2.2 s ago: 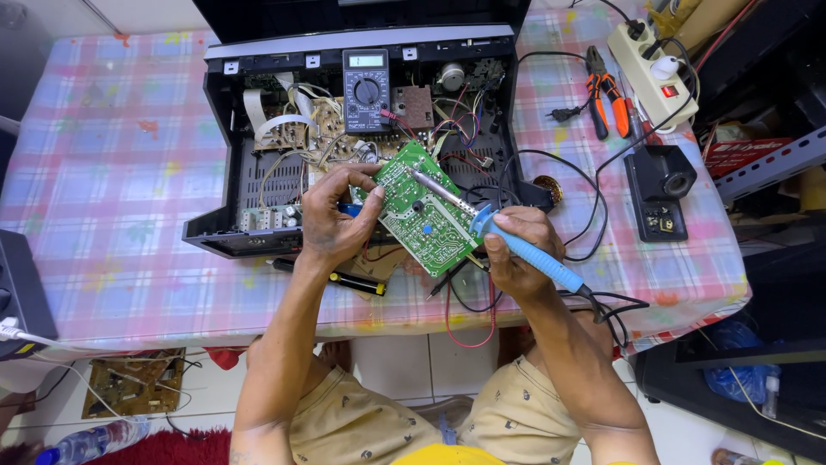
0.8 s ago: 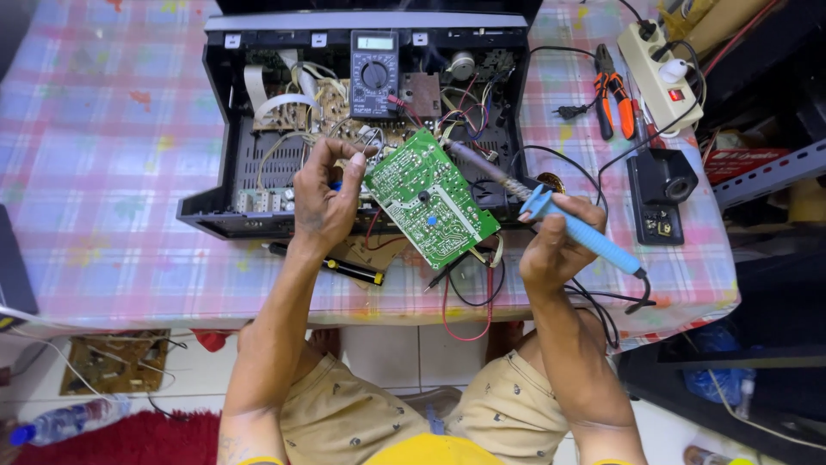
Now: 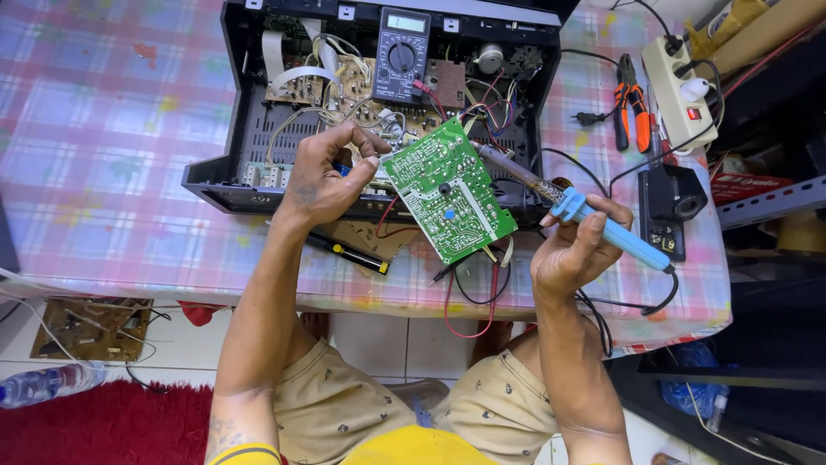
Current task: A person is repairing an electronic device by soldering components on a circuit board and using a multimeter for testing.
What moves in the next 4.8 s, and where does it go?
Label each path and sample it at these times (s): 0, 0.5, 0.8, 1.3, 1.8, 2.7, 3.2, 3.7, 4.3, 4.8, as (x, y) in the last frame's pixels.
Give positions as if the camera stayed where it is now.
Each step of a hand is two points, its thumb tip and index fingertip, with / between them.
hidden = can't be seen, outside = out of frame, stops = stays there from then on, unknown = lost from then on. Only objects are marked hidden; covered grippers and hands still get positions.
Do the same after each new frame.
blue soldering iron: (583, 213) (591, 208) (591, 209) (512, 271) (477, 276) (463, 279) (464, 283) (464, 278) (463, 278) (477, 282)
blue solder wire spool: (342, 169) (361, 182) stops
left hand: (377, 156)/(373, 160) (396, 177)/(395, 149) (394, 171)/(396, 151) (388, 174)/(385, 177) (388, 171)/(383, 177) (394, 172)/(386, 175) (389, 171)/(385, 176) (393, 174)/(388, 177) stops
right hand: (600, 217)/(597, 206) (615, 207)/(602, 195) (612, 207)/(599, 195) (498, 278)/(507, 263) (461, 282)/(465, 277) (453, 291)/(446, 283) (459, 302)/(445, 288) (462, 295)/(446, 280) (456, 287)/(448, 281) (465, 293)/(463, 285)

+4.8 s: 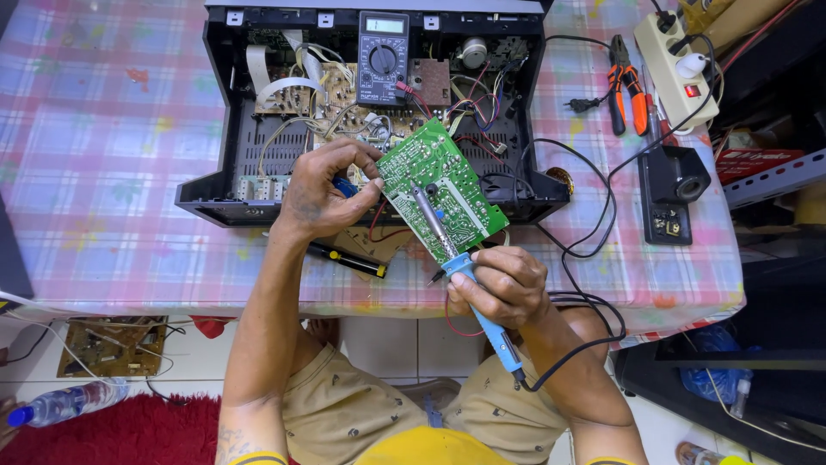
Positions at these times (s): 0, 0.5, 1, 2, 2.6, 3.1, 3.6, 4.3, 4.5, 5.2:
blue soldering iron: (466, 278) (467, 273) (466, 274) (465, 274) (457, 277) (452, 280) (454, 278) (455, 281) (493, 275) (605, 174)
blue solder wire spool: (345, 186) (347, 188) (347, 188) (348, 188) (347, 188) (349, 188) (348, 187) (346, 184) (344, 184) (330, 172)
left hand: (378, 173)/(376, 177) (382, 180)/(380, 181) (384, 179)/(382, 180) (383, 178)/(383, 179) (385, 178)/(383, 179) (385, 177)/(384, 178) (383, 175)/(384, 177) (380, 168)/(378, 173) (377, 167)/(374, 171) (360, 149)/(357, 153)
right hand: (455, 290)/(452, 282) (459, 280)/(451, 276) (452, 280)/(452, 277) (464, 283)/(448, 279) (443, 287)/(444, 279) (431, 298)/(436, 287) (435, 294)/(426, 285) (427, 298)/(434, 303) (470, 287)/(463, 295) (601, 177)/(625, 168)

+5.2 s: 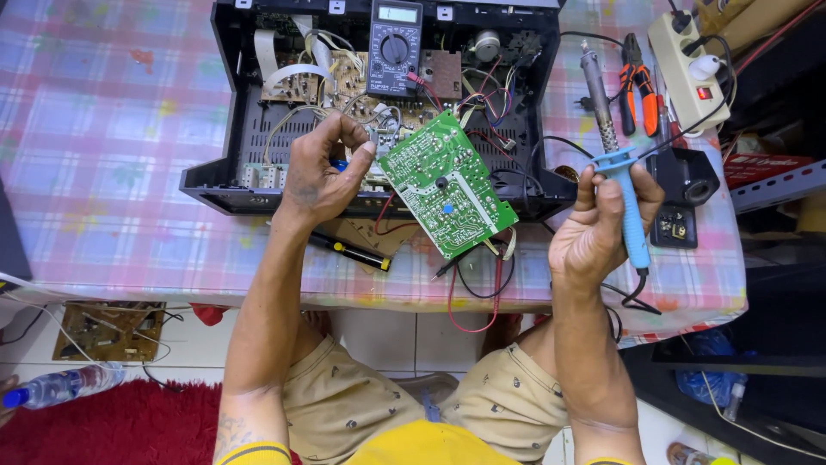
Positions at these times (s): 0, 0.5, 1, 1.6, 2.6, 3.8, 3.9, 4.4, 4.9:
blue soldering iron: (618, 174) (572, 235) (517, 254) (512, 253) (492, 274) (492, 275) (492, 273) (485, 278) (489, 282)
blue solder wire spool: (338, 164) (344, 174) (351, 185) stops
left hand: (369, 142)/(366, 145) (381, 168)/(381, 167) (384, 188)/(392, 151) (386, 193)/(398, 143) stops
right hand: (614, 177)/(639, 170) (577, 243)/(588, 232) (514, 254)/(523, 250) (508, 254)/(516, 249) (485, 287)/(484, 284) (487, 288)/(483, 283) (487, 287)/(483, 282) (479, 292)/(475, 284) (484, 294)/(483, 287)

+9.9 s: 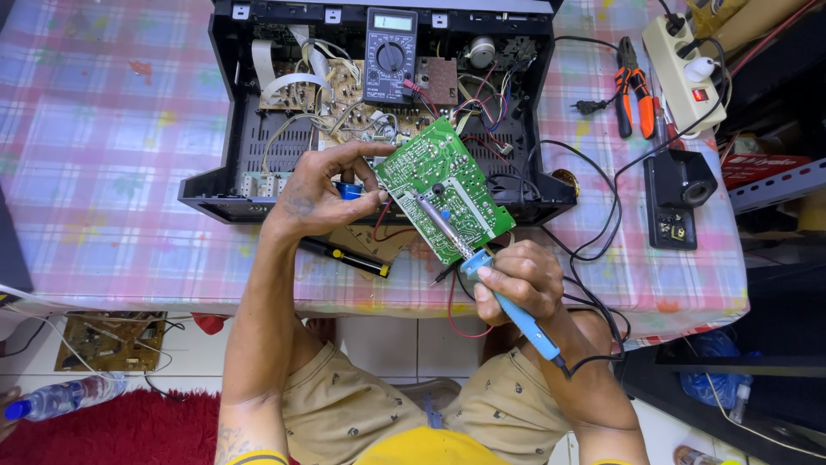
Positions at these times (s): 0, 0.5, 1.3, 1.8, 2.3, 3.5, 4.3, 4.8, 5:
blue soldering iron: (485, 274) (482, 270) (480, 269) (480, 269) (486, 279) (584, 184) (550, 194) (547, 187) (543, 183)
blue solder wire spool: (350, 190) (355, 190) (350, 189) (349, 190) (350, 190) (350, 183) (369, 195) stops
left hand: (383, 192)/(393, 148) (389, 194)/(397, 145) (383, 191)/(392, 150) (382, 190)/(392, 148) (385, 192)/(393, 149) (388, 176)/(389, 146) (403, 190)/(408, 156) stops
right hand: (476, 287)/(478, 276) (472, 284)/(475, 272) (470, 279)/(474, 269) (472, 280)/(473, 269) (477, 292)/(479, 283) (575, 190)/(593, 167) (554, 194)/(549, 181) (548, 185)/(544, 172) (546, 181)/(541, 169)

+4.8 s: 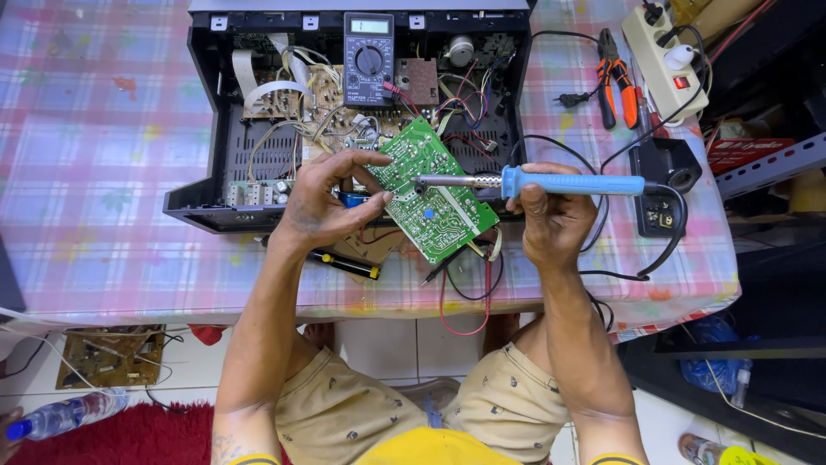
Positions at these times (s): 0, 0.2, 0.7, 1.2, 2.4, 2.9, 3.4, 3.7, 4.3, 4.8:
blue soldering iron: (529, 182) (525, 179) (525, 183) (544, 200) (524, 229) (567, 213) (790, 174) outside (754, 197) (788, 225)
left hand: (387, 193)/(390, 160) (388, 193)/(391, 160) (387, 189)/(387, 154) (389, 190)/(389, 155) (384, 190)/(382, 148) (382, 180)/(379, 147) (380, 174)/(367, 148) stops
right hand: (529, 180)/(526, 168) (527, 176)/(522, 165) (527, 180)/(522, 170) (544, 201)/(544, 188) (517, 236)/(517, 226) (570, 227)/(572, 207) (793, 195)/(809, 169) outside (757, 199)/(760, 189) (802, 223)/(793, 215)

